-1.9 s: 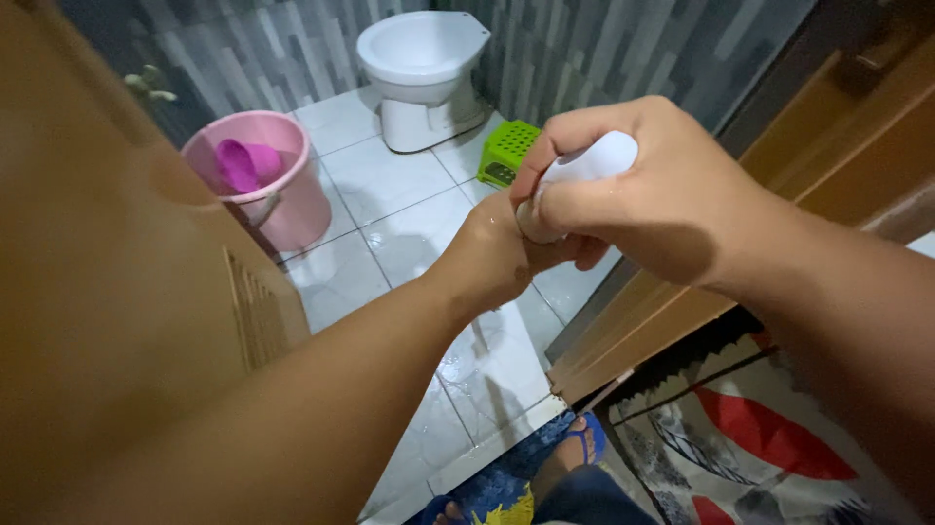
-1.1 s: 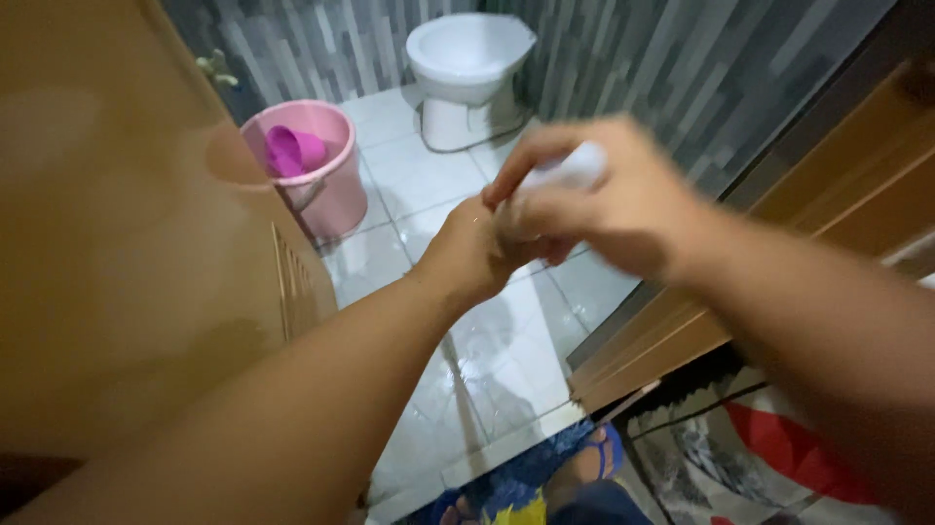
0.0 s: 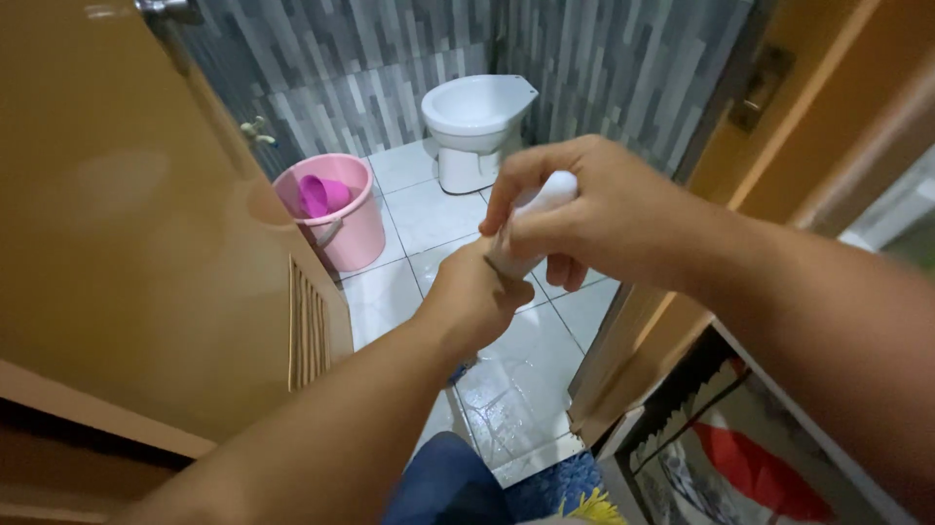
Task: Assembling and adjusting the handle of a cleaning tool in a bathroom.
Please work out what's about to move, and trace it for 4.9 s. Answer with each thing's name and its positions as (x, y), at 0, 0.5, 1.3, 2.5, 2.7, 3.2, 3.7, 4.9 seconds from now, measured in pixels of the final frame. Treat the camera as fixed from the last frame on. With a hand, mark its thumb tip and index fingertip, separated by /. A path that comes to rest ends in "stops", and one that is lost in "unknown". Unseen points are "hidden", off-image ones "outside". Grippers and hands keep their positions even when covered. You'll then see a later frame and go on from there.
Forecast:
spin mop with white handle and blue head: (508, 258) (473, 171) (401, 150) (418, 64) (411, 62) (414, 33) (405, 50) (405, 116)
left hand: (525, 295)/(522, 262) (489, 211)/(495, 170) (412, 171)/(422, 163) (419, 114)/(408, 83) (420, 110)/(407, 83) (435, 55)/(437, 44) (414, 67)/(423, 74) (417, 145)/(413, 128)
right hand: (512, 253)/(494, 244) (470, 127)/(456, 123) (383, 136)/(384, 128) (428, 61)/(426, 62) (419, 60)/(418, 59) outside/(402, 11) (395, 22)/(392, 28) (403, 88)/(397, 93)

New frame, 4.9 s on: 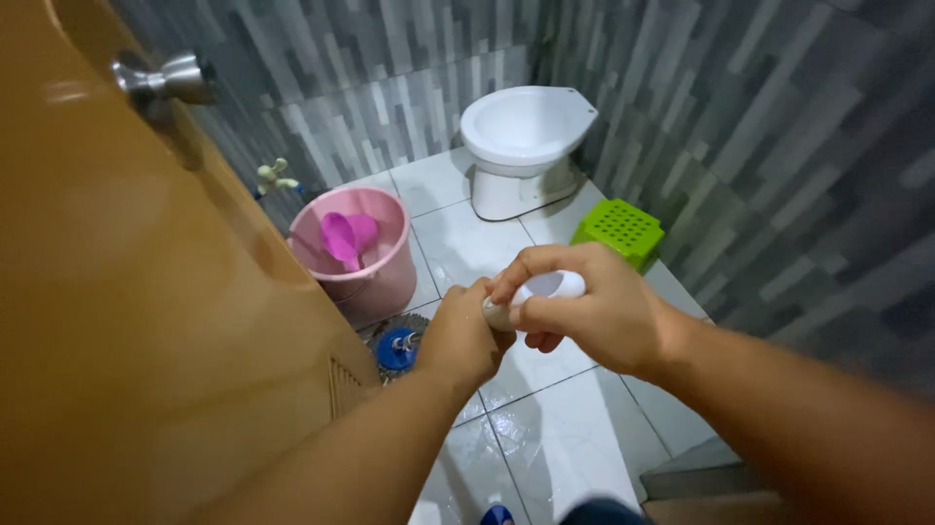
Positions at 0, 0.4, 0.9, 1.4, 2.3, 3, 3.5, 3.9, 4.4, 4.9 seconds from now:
spin mop with white handle and blue head: (500, 312) (646, 422) (851, 513) (668, 296) (587, 161) (588, 162) (591, 197) (721, 209) (878, 304) (813, 218)
left hand: (507, 332)/(498, 298) (627, 430)/(638, 378) (788, 516)/(811, 467) (649, 350)/(644, 271) (601, 200)/(613, 167) (586, 193)/(597, 195) (598, 221)/(613, 203) (697, 265)/(721, 240) (830, 349)/(827, 334) (754, 271)/(779, 259)
right hand: (520, 310)/(502, 307) (729, 463)/(693, 447) outside (710, 291)/(696, 292) (588, 122)/(583, 131) (574, 133)/(573, 142) (588, 187)/(584, 181) (731, 180)/(725, 192) outside/(920, 282) (816, 194)/(806, 206)

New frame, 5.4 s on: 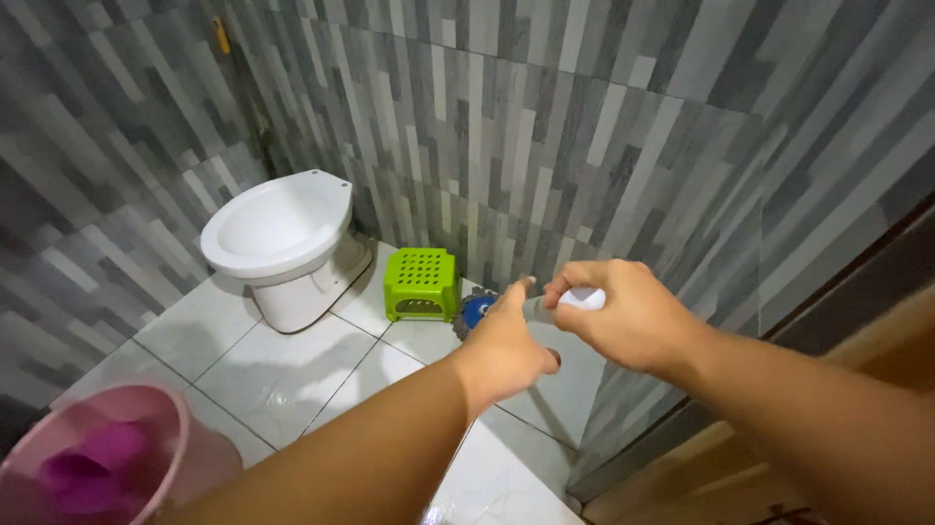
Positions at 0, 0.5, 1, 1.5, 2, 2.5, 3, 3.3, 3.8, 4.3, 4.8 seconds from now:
spin mop with white handle and blue head: (539, 308) (567, 270) (531, 309) (525, 337) (555, 330) (567, 332) (577, 339) (578, 342) (537, 383) (466, 384) (368, 339)
left hand: (555, 366)/(530, 278) (587, 339)/(601, 329) (539, 365)/(529, 295) (563, 319)/(576, 289) (541, 378)/(508, 306) (571, 355)/(539, 290) (565, 382)/(542, 303) (567, 386)/(548, 302) (535, 396)/(542, 361) (466, 399)/(461, 357) (392, 404)/(363, 335)
right hand: (561, 313)/(555, 310) (535, 285)/(540, 301) (518, 297)/(533, 296) (482, 279)/(499, 271) (517, 293)/(533, 291) (544, 294)/(552, 300) (548, 297)/(551, 300) (539, 317)/(534, 321) (551, 413)/(508, 408) (497, 414)/(486, 410) (392, 359)/(380, 350)

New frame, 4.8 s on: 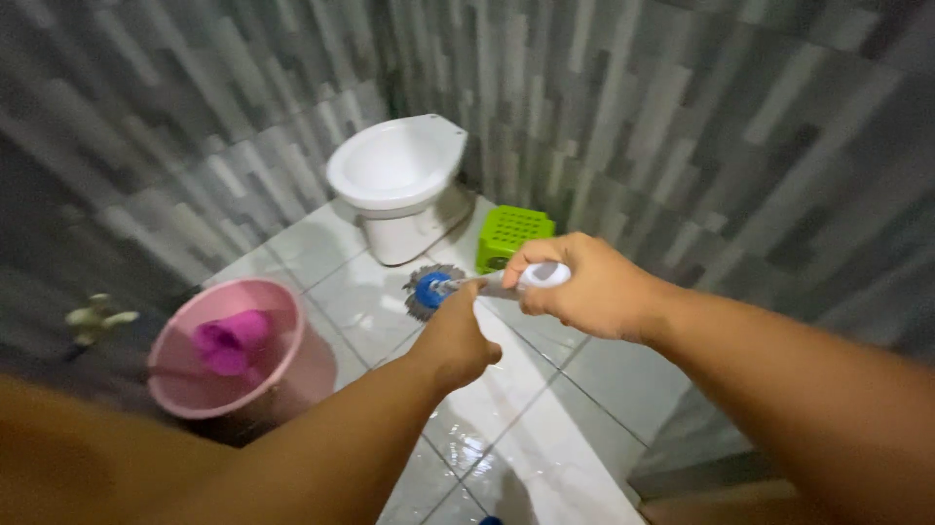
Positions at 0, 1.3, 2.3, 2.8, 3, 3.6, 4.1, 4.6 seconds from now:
spin mop with white handle and blue head: (495, 284) (492, 257) (594, 358) outside outside outside outside outside
left hand: (499, 352)/(482, 281) (511, 286)/(515, 258) (592, 379)/(593, 343) outside outside outside outside outside
right hand: (527, 308)/(515, 297) (489, 269)/(480, 265) (621, 363)/(609, 363) outside unknown

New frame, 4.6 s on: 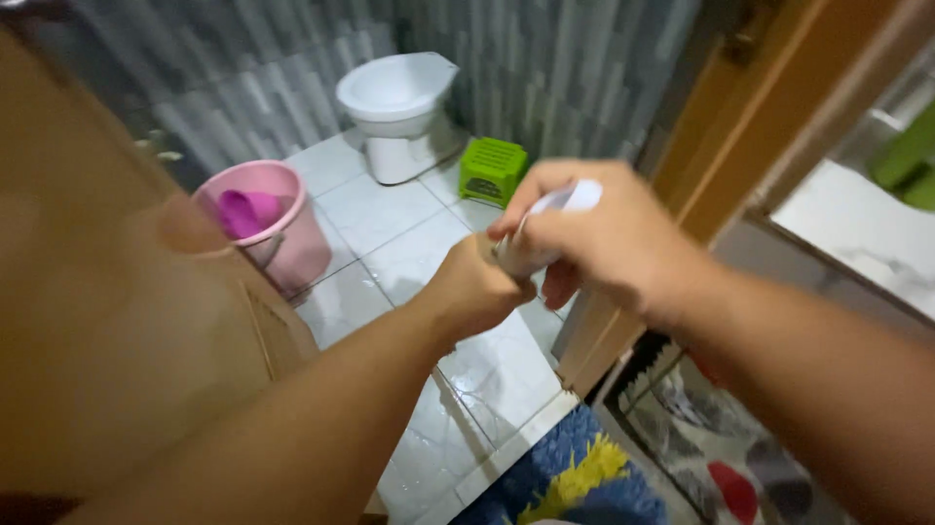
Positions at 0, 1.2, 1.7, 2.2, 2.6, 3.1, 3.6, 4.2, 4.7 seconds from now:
spin mop with white handle and blue head: (517, 257) (774, 341) (756, 383) (719, 429) (840, 361) (777, 368) (681, 369) (603, 273) (629, 265)
left hand: (527, 291)/(530, 268) (735, 373)/(712, 344) (729, 402)/(716, 365) (696, 433)/(693, 394) (786, 398)/(740, 363) (739, 391)/(722, 334) (657, 386)/(661, 348) (601, 312)/(608, 286) (635, 306)/(645, 275)
right hand: (532, 226)/(510, 224) (894, 349)/(824, 344) (887, 416)/(814, 393) (811, 464)/(772, 455) outside/(917, 381) (925, 392)/(849, 367) (772, 394)/(732, 383) (625, 261)/(613, 260) (637, 239)/(636, 246)

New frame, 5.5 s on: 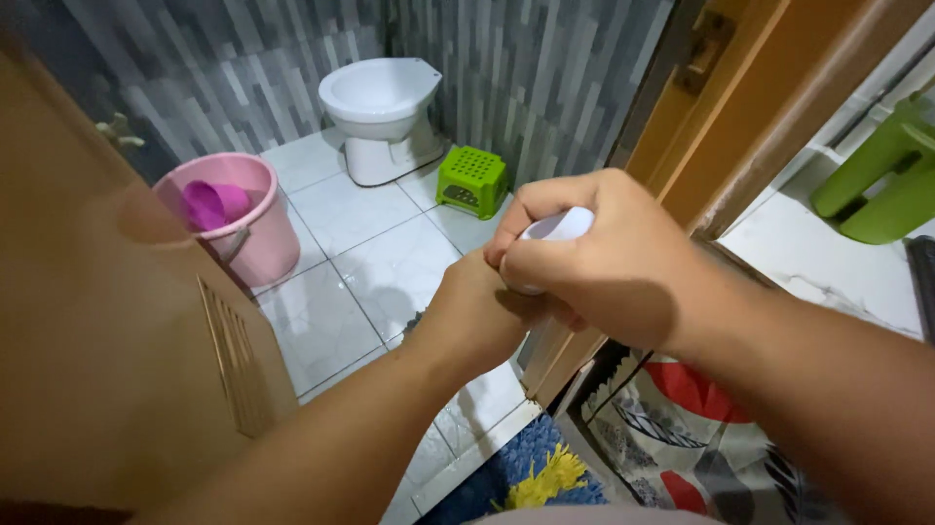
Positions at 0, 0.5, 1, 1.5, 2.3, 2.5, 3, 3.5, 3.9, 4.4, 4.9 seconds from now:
spin mop with white handle and blue head: (523, 277) (518, 287) (517, 270) (534, 282) (538, 298) (537, 324) (653, 319) (654, 328) (675, 315) (454, 299) (400, 267)
left hand: (562, 301)/(567, 290) (540, 323)/(531, 289) (531, 308)/(530, 281) (548, 313)/(542, 294) (559, 333)/(552, 303) (547, 354)/(551, 316) (647, 346)/(640, 309) (670, 353)/(642, 307) (693, 339)/(650, 295) (477, 315)/(471, 297) (421, 284)/(418, 251)
right hand: (511, 259)/(506, 273) (518, 291)/(510, 296) (506, 275)/(498, 276) (513, 265)/(517, 281) (532, 300)/(522, 298) (547, 337)/(534, 332) (683, 295)/(659, 311) (690, 347)/(670, 321) (726, 323)/(688, 311) (469, 305)/(455, 299) (397, 255)/(396, 248)

